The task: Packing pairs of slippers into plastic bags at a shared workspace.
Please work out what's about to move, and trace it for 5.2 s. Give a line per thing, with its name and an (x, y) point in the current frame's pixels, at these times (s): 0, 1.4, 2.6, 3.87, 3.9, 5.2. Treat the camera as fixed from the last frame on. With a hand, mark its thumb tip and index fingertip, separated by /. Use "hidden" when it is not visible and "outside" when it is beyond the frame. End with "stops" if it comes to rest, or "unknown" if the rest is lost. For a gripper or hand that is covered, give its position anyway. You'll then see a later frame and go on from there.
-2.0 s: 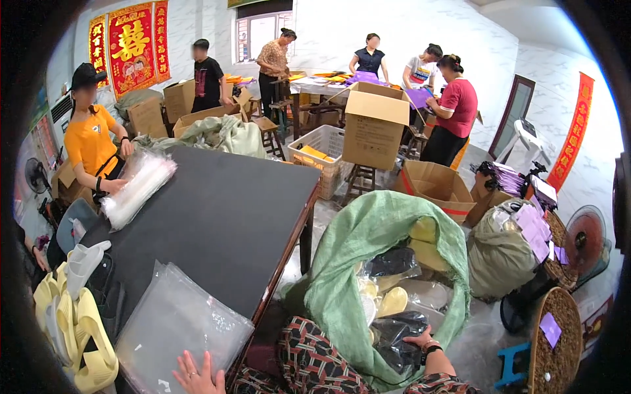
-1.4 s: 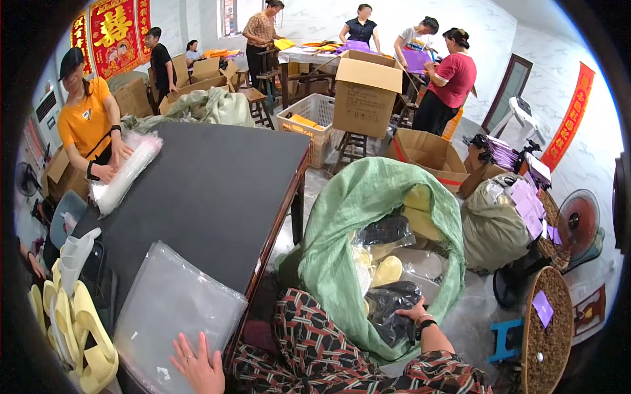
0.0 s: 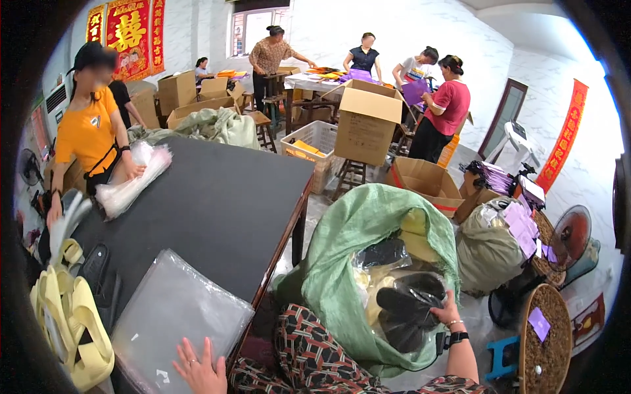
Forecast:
black slippers in clear plastic bag: (409, 298) (198, 221) (192, 209) (160, 349) (160, 349) (169, 331)
black slippers in clear plastic bag: (406, 330) (233, 234) (229, 221) stops
left hand: (218, 359)/(201, 341) (229, 357)/(213, 340) (232, 354)/(214, 336) (232, 357)/(216, 338) (232, 357)/(215, 338) (228, 358)/(208, 336)
right hand: (432, 311)/(448, 290) (279, 240)/(260, 234) (211, 178)/(213, 174) (182, 276)/(181, 263) (183, 275)/(181, 263) (215, 302)/(221, 299)

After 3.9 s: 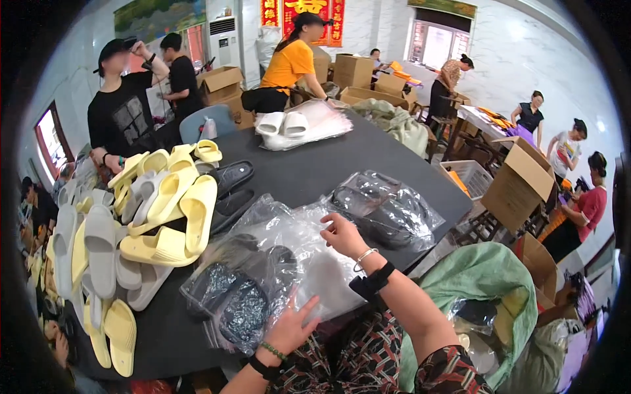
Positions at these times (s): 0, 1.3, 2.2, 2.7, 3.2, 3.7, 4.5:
black slippers in clear plastic bag: (251, 279) (278, 271) (270, 284) (277, 283) (284, 272) (281, 276) (276, 287)
left hand: (319, 322)/(317, 299) (313, 321)/(310, 293) (267, 264)/(266, 253) (301, 214)/(295, 211) (308, 207)/(301, 204) (314, 207)/(310, 204) (322, 239)/(325, 223)
right hand: (322, 233)/(325, 222) (338, 270)/(342, 270) (341, 269)/(343, 271) (340, 275)/(344, 268) (339, 278)/(344, 268) (360, 283)/(368, 269) (334, 278)/(343, 249)

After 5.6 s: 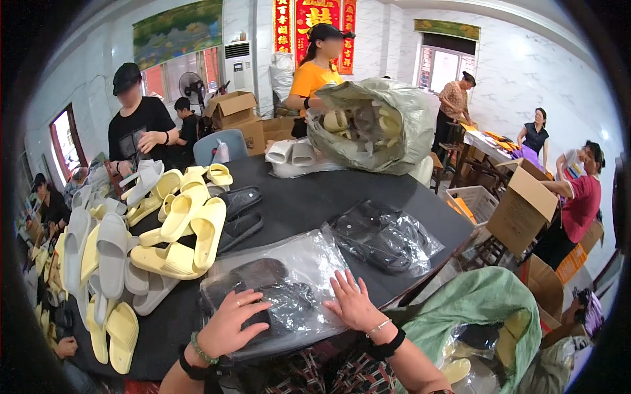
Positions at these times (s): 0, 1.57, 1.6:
left hand: (266, 328)/(268, 307) (220, 316)/(222, 306) (218, 314)/(222, 303)

